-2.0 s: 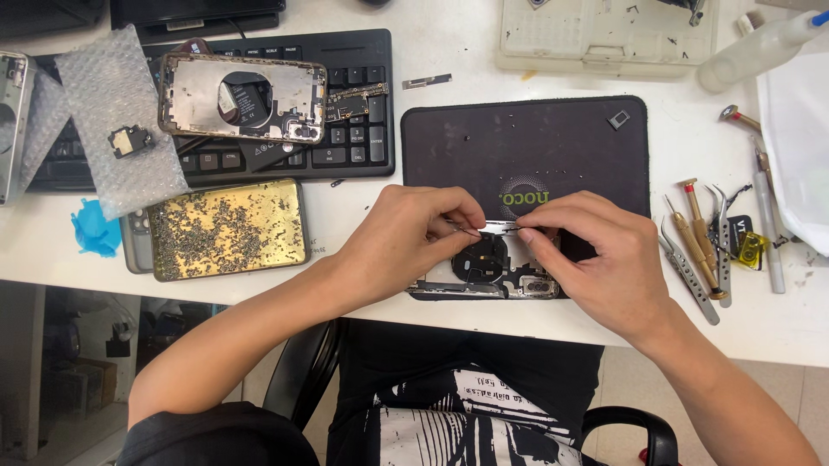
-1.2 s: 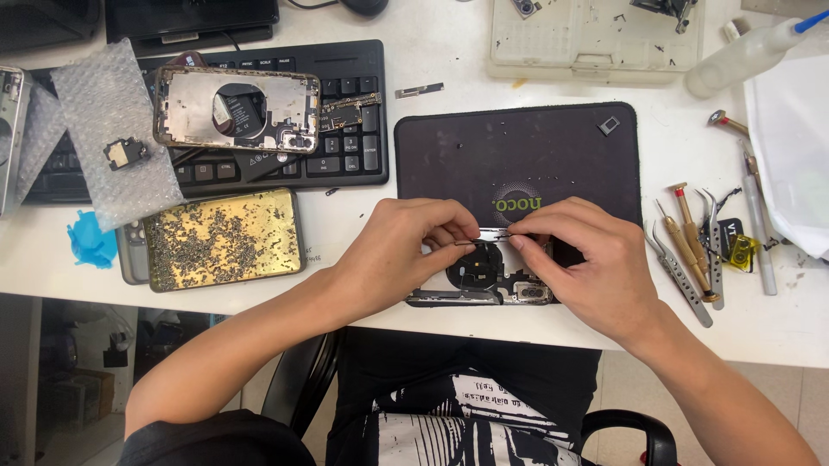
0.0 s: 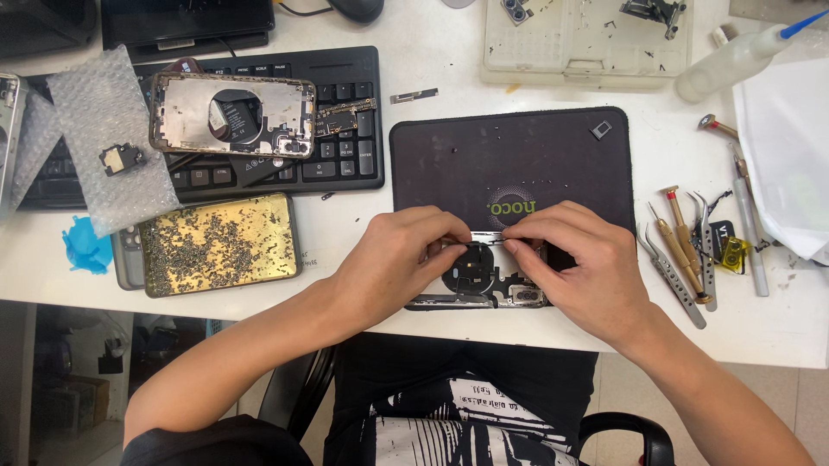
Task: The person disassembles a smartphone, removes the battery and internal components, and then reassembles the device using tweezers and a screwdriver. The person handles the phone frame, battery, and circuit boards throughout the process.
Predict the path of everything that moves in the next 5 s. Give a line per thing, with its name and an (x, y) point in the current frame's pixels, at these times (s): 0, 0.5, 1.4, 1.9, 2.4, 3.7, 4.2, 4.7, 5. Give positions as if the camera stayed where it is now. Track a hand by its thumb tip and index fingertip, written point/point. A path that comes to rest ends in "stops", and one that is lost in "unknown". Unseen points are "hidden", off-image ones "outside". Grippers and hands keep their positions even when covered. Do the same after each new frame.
left hand: (463, 255)/(468, 241) (467, 254)/(471, 243) (466, 261)/(468, 244) (459, 258)/(460, 244) (472, 251)/(474, 228) (509, 245)/(509, 242) (509, 243)/(514, 235) (509, 235)/(519, 227) (502, 240)/(512, 229)
right hand: (514, 246)/(510, 233) (513, 245)/(509, 233) (513, 246)/(509, 234) (512, 248)/(511, 235) (512, 248)/(510, 230) (548, 247)/(548, 233) stops

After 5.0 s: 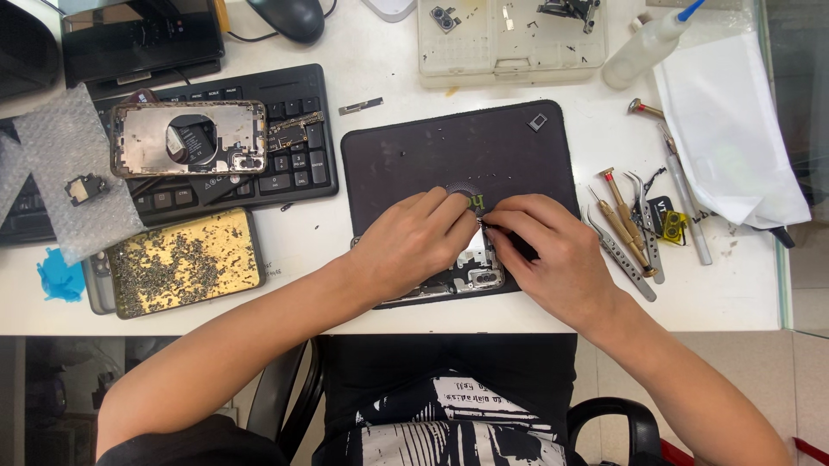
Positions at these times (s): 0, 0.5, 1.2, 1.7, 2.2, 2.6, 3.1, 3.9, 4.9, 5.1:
right hand: (493, 232)/(493, 219) (484, 229)/(484, 218) (482, 230)/(483, 218) (484, 230)/(485, 217) (481, 232)/(484, 215) (484, 235)/(484, 219) (478, 229)/(481, 216) (482, 225)/(480, 212) (475, 224)/(476, 218) (472, 224)/(474, 218)

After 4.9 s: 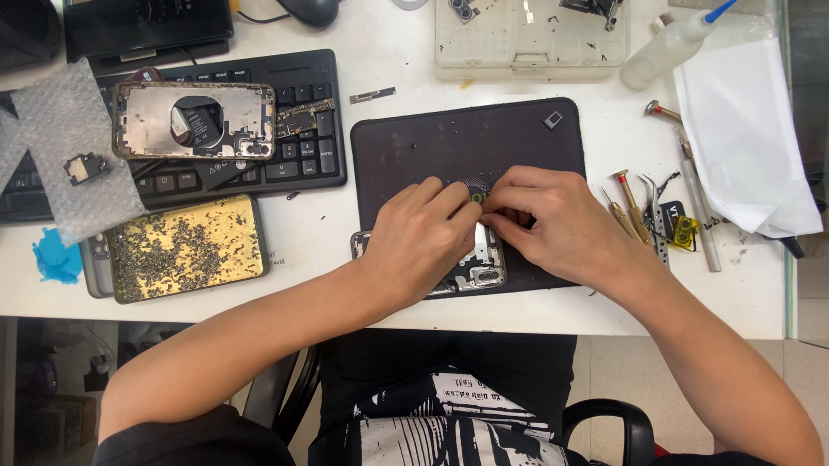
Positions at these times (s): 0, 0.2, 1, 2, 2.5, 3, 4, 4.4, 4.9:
left hand: (465, 222)/(462, 222) (466, 227)/(463, 219) (464, 222)/(455, 221) (430, 228)/(428, 218) (449, 222)/(441, 216) (450, 226)/(442, 217) (431, 227)/(427, 217) (409, 230)/(408, 218) (400, 222)/(401, 213)
right hand: (487, 219)/(488, 213) (484, 219)/(487, 213) (481, 224)/(488, 214) (478, 220)/(484, 214) (479, 221)/(487, 213) (475, 225)/(478, 217) (454, 224)/(463, 212) stops

